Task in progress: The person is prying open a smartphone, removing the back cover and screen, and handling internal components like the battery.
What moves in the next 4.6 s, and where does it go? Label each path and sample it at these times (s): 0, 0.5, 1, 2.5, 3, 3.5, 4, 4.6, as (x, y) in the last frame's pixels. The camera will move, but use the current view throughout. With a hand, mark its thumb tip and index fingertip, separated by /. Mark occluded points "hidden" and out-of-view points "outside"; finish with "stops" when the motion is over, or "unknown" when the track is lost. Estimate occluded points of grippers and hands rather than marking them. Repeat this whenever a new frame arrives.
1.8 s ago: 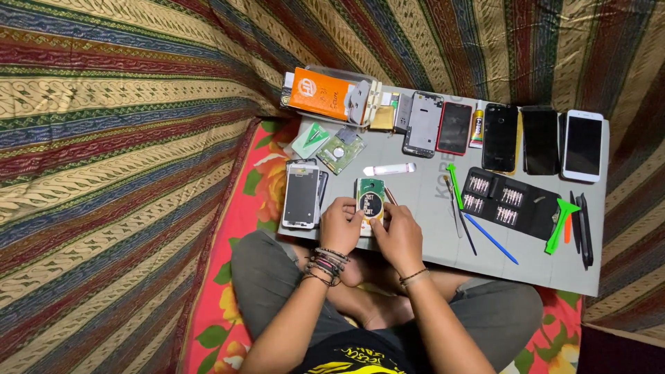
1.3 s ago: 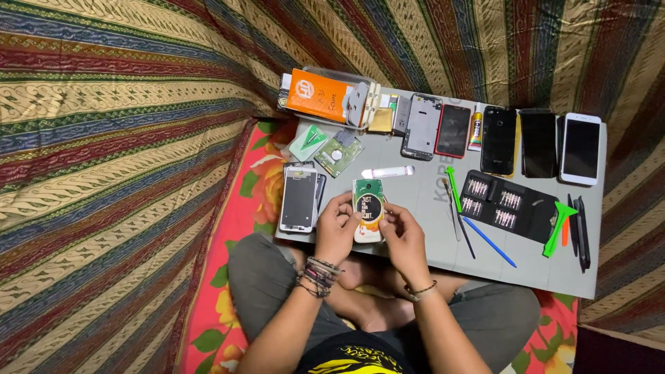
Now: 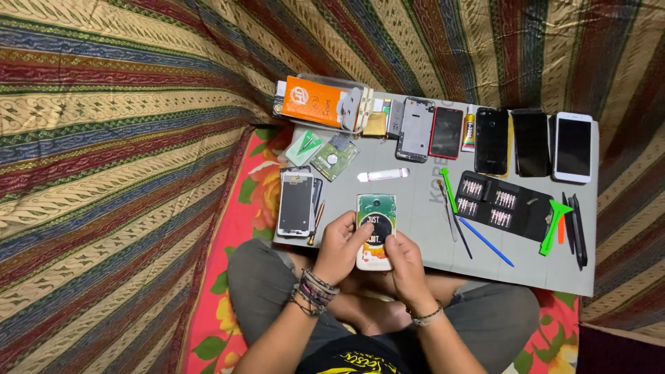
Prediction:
phone with green and white printed back cover: (375, 232) (368, 241) (377, 255) (384, 209) (371, 249) (377, 271) (376, 264) (356, 247)
left hand: (371, 227)/(372, 229) (361, 216)/(370, 221) (372, 228)/(374, 246) (378, 228)/(364, 258) (366, 231)/(371, 247) (373, 234)/(369, 262) (366, 224)/(367, 251) (338, 216)/(349, 197)
right hand: (393, 233)/(377, 244) (372, 251)/(369, 273) (390, 231)/(373, 245) (386, 228)/(377, 251) (387, 253)/(373, 263) (386, 246)/(377, 263) (391, 234)/(379, 241) (351, 250)/(366, 234)

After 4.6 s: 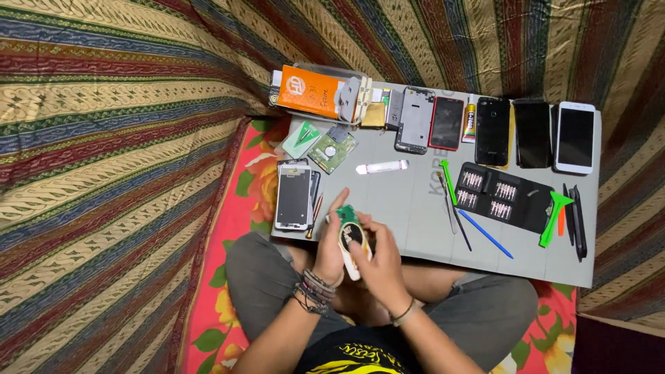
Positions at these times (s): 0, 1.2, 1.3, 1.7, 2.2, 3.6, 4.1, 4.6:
phone with green and white printed back cover: (352, 241) (351, 207) (346, 206) (338, 210) (348, 237) (347, 244) stops
left hand: (334, 210)/(346, 191) (334, 204)/(329, 178) (328, 202)/(324, 177) (319, 208)/(314, 182) (334, 234)/(336, 206) (336, 237)/(336, 210) stops
right hand: (347, 244)/(363, 228) (382, 234)/(381, 206) (365, 251)/(374, 213) (354, 263)/(365, 218) (373, 282)/(403, 237) (371, 293)/(376, 258) (388, 267)/(398, 232) (377, 263)/(383, 227)

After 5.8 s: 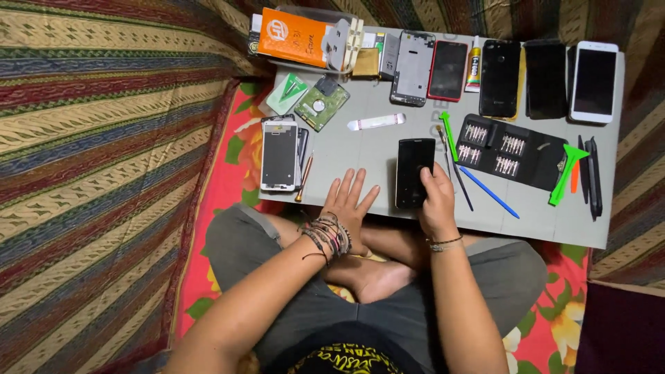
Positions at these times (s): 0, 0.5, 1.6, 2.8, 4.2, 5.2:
phone with green and white printed back cover: (416, 172) (425, 169) (424, 174) (386, 149) (387, 130) (371, 137)
left hand: (370, 254)/(375, 184) (363, 254)/(366, 212) (350, 268)/(329, 255) (367, 138)/(374, 128) (382, 146)/(369, 113) (355, 143)/(374, 128)
right hand: (429, 167)/(418, 164) (436, 162)/(428, 164) (441, 166)/(427, 173) (400, 146)/(390, 148) (395, 156)/(392, 139) (384, 163)/(382, 145)

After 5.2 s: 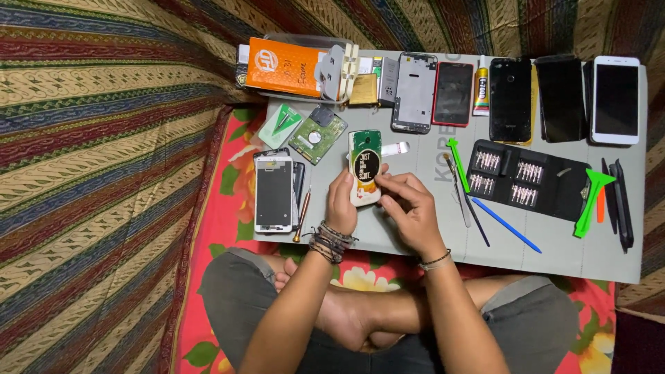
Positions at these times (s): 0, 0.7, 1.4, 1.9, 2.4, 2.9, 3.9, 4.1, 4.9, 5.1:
phone with green and white printed back cover: (366, 167) (369, 167) (369, 168) (370, 166) (373, 167) (370, 164) (377, 168) (377, 172) (518, 221) (507, 213)
left hand: (349, 175)/(368, 157) (346, 175)/(366, 163) (369, 185)/(371, 170) (359, 171)/(373, 171) (347, 169)/(366, 187) (351, 167)/(362, 191) (377, 180)/(378, 186) (354, 171)/(368, 201) (401, 192)/(407, 186) (393, 187)/(402, 186)
right hand: (381, 195)/(377, 176) (384, 191)/(387, 165) (383, 196)/(389, 165) (383, 194)/(389, 166) (383, 194)/(385, 171) (383, 194)/(386, 169) (391, 186)/(389, 169) (397, 185)/(388, 172) (521, 236)/(523, 222) (508, 231)/(520, 221)

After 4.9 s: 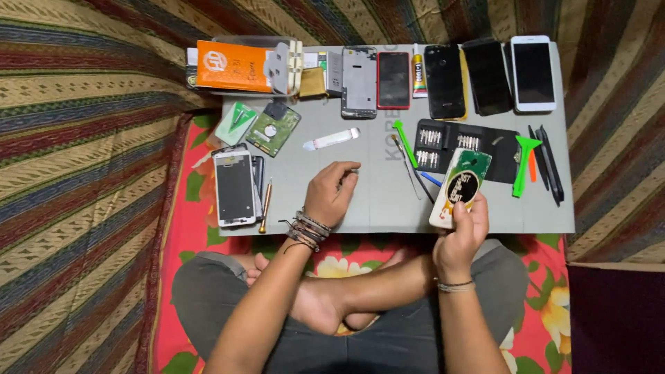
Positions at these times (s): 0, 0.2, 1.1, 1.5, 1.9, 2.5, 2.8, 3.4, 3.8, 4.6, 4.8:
phone with green and white printed back cover: (460, 188) (450, 182) (519, 161) (511, 169) (513, 169) (510, 172) (497, 168) stops
left hand: (353, 173)/(359, 168) (346, 170)/(356, 169) (478, 197)/(482, 164) (485, 204)/(483, 168) (483, 201)/(478, 166) (436, 200)/(434, 172) (351, 206)/(342, 177) (329, 223)/(313, 191) (328, 223)/(314, 195) stops
right hand: (463, 200)/(464, 187) (452, 197)/(461, 187) (519, 177)/(530, 159) (501, 175)/(505, 161) (499, 176)/(510, 160) (482, 181)/(499, 164) (379, 188)/(386, 169) (317, 203)/(330, 154) (317, 207)/(321, 162) (326, 227)/(331, 189) (325, 231)/(333, 191)

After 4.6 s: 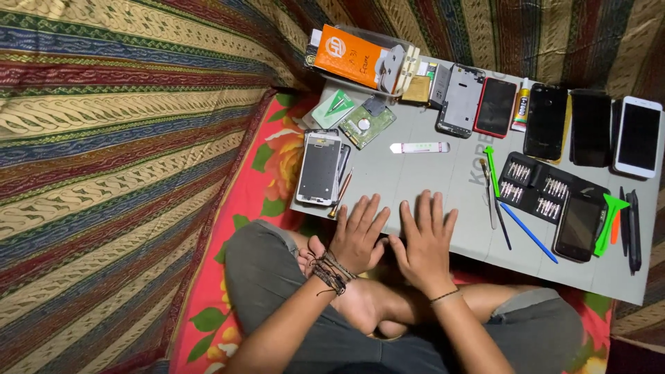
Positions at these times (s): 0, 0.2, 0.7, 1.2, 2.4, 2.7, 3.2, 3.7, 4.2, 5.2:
copper precision screwdriver: (341, 194) (341, 194) (341, 194) (348, 201) (449, 175) (459, 170) (474, 178) (477, 174) (479, 174) (426, 168)
gold phone with white front frame: (318, 169) (318, 169) (318, 169) (320, 167) (334, 159) (372, 157) (395, 160) (389, 164) (393, 173) (389, 185)
left hand: (383, 234)/(390, 206) (385, 234)/(389, 206) (341, 219)/(319, 194) (336, 215)/(323, 193) (355, 195)/(288, 172) (390, 198)/(329, 167) (358, 179)/(389, 165) (353, 180)/(387, 167) (391, 207)/(375, 167) (378, 212)/(384, 186)
right hand: (388, 236)/(403, 201) (386, 240)/(408, 203) (371, 219)/(384, 184) (357, 197)/(357, 190) (456, 193)/(457, 171) (456, 194)/(452, 171) (463, 195)/(462, 172) (465, 193)/(464, 171) (466, 193)/(465, 172) (422, 172)/(428, 174)

